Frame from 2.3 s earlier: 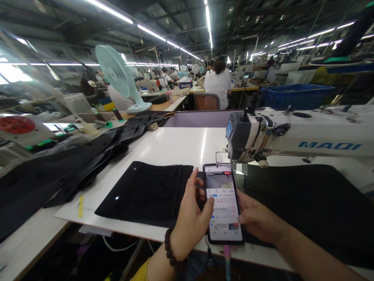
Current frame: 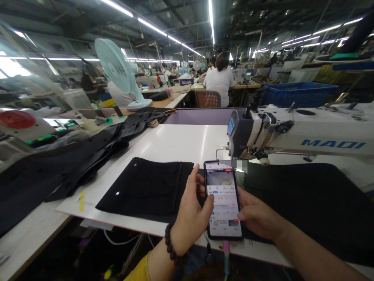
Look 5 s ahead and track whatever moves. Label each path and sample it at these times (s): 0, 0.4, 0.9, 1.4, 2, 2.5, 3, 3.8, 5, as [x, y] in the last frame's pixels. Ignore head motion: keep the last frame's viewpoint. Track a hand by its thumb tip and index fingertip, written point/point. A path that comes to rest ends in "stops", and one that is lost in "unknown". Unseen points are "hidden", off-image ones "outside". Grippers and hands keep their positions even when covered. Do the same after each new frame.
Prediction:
left hand: [210, 194]/[199, 166] [210, 195]/[199, 167] [208, 195]/[198, 167] [206, 186]/[193, 160] [209, 177]/[197, 148] [210, 178]/[198, 149] [204, 182]/[195, 159] [213, 198]/[200, 166] [210, 196]/[199, 166]

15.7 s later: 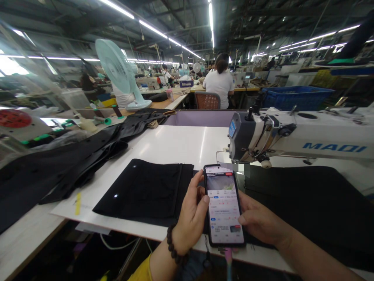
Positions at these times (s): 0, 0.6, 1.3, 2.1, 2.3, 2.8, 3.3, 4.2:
left hand: [205, 194]/[200, 172] [205, 194]/[200, 173] [207, 196]/[202, 175] [203, 199]/[199, 175] [203, 199]/[198, 176] [222, 199]/[222, 179] [239, 203]/[237, 177] [241, 203]/[236, 171]

